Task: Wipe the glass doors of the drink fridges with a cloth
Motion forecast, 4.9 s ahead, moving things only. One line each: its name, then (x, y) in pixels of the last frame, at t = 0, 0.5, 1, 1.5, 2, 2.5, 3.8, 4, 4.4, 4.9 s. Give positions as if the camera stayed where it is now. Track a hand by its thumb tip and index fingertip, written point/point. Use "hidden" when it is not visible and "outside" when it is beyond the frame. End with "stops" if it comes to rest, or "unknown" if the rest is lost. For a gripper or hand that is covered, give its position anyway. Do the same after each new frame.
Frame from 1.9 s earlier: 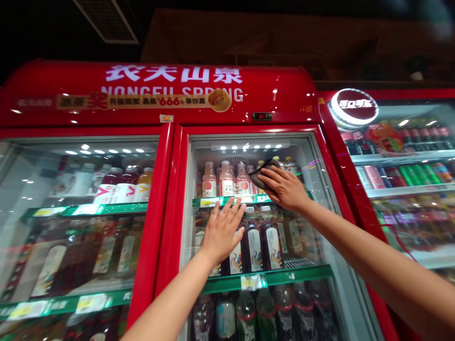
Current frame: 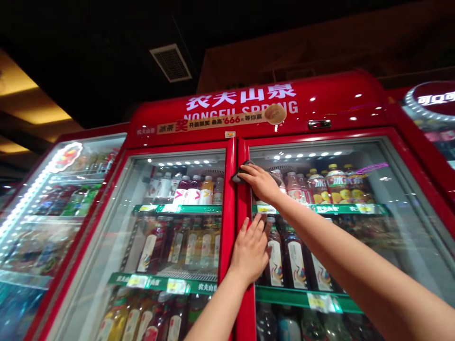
dark gray cloth: (252, 177) (249, 171) (265, 168) (267, 187) (267, 179) (283, 171) (329, 178) (362, 167) (358, 164) (385, 157)
left hand: (272, 246)/(270, 222) (273, 248)/(269, 222) (272, 247)/(270, 222) (271, 247)/(271, 222) (271, 244)/(271, 220) (271, 243)/(271, 219) (313, 223)/(311, 200) (326, 221)/(326, 198) (350, 217)/(350, 191) (371, 214)/(371, 188)
right hand: (249, 179)/(236, 174) (246, 174)/(236, 168) (250, 178)/(244, 168) (259, 196)/(249, 187) (267, 188)/(257, 178) (279, 183)/(272, 170) (323, 192)/(315, 175) (348, 181)/(346, 163) (353, 180)/(346, 162) (377, 171)/(369, 154)

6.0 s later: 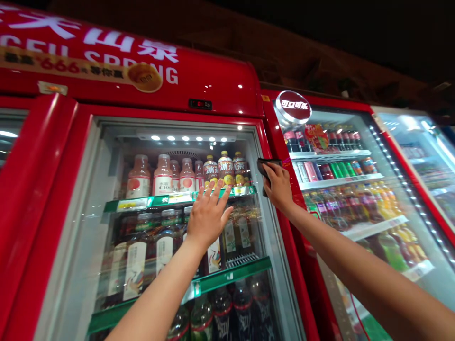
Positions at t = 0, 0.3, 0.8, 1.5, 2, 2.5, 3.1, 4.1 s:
dark gray cloth: (270, 173) (269, 158) (267, 169) (244, 190) (230, 193) (197, 199) (181, 190) (100, 193)
left hand: (231, 207)/(231, 188) (230, 207)/(231, 188) (221, 226)/(225, 197) (197, 257)/(207, 216) (162, 282)/(183, 226) (120, 305)/(153, 236) (72, 316)/(114, 245) (24, 336)/(23, 256)
right hand: (266, 176)/(262, 163) (263, 165)/(262, 152) (253, 176)/(251, 160) (242, 193)/(233, 182) (224, 197)/(215, 187) (190, 209)/(179, 196) (162, 203)/(155, 184) (75, 214)/(61, 198)

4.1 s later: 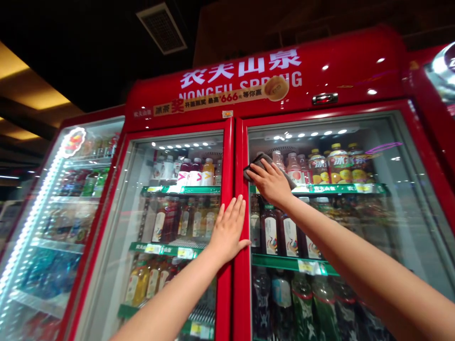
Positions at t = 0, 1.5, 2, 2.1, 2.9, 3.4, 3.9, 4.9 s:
dark gray cloth: (264, 171) (251, 162) (261, 180) (260, 186) (283, 176) (304, 173) (343, 171) (406, 172)
left hand: (248, 240)/(247, 201) (247, 250)/(242, 210) (247, 246)/(243, 208) (247, 245)/(244, 208) (258, 240)/(253, 204) (267, 226)/(265, 196) (292, 224)/(290, 196) (351, 227)/(346, 194)
right hand: (255, 183)/(246, 173) (245, 171)/(233, 162) (254, 189)/(248, 174) (249, 197)/(243, 183) (273, 186)/(265, 175) (293, 183)/(285, 170) (329, 182)/(323, 166) (384, 179)/(375, 161)

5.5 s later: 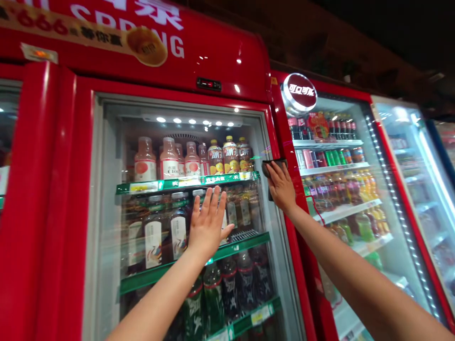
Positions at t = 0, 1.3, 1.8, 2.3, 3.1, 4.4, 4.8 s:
dark gray cloth: (276, 176) (280, 190) (276, 190) (248, 197) (216, 212) (164, 224) (154, 227)
right hand: (271, 183)/(267, 168) (271, 200)/(266, 184) (266, 200)/(260, 185) (282, 192)/(279, 175) (255, 214)/(254, 198) (255, 226)/(245, 220) (256, 227)/(246, 221)

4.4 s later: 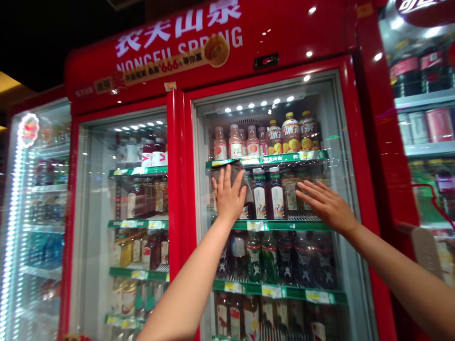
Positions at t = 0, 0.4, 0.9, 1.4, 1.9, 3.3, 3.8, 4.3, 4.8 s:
dark gray cloth: (230, 184) (224, 185) (205, 189) (205, 190) (188, 195) (196, 212) (208, 191) (217, 200) (232, 192)
left hand: (246, 190)/(247, 174) (234, 193)/(239, 177) (225, 199)/(216, 179) (221, 197)/(215, 180) (198, 211)/(204, 196) (207, 230)/(209, 209) (227, 204)/(220, 185) (233, 216)/(228, 195) (250, 209)/(245, 186)
right hand: (310, 201)/(296, 192) (311, 202)/(296, 193) (310, 203)/(297, 195) (311, 205)/(296, 196) (308, 209)/(294, 197) (307, 210)/(293, 197) (311, 207)/(295, 196) (311, 205)/(295, 195) (311, 203)/(294, 192)

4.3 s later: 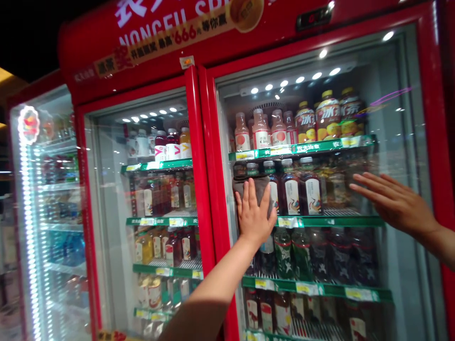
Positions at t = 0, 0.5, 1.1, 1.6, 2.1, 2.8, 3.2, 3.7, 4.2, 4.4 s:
dark gray cloth: (252, 194) (270, 185) (318, 196) (329, 182) (353, 171) (411, 209) (415, 207) (416, 215) (397, 201) (347, 200)
left hand: (270, 211)/(268, 188) (290, 203)/(290, 177) (338, 220)/(347, 197) (350, 203)/(357, 178) (376, 199)/(385, 173) (450, 229)/outside outside (452, 237)/outside (414, 227)/(432, 207) (380, 218)/(385, 195)
right hand: (369, 197)/(352, 186) (368, 195)/(351, 183) (369, 192)/(357, 179) (375, 187)/(379, 173) (431, 218)/(413, 204) outside outside outside outside outside

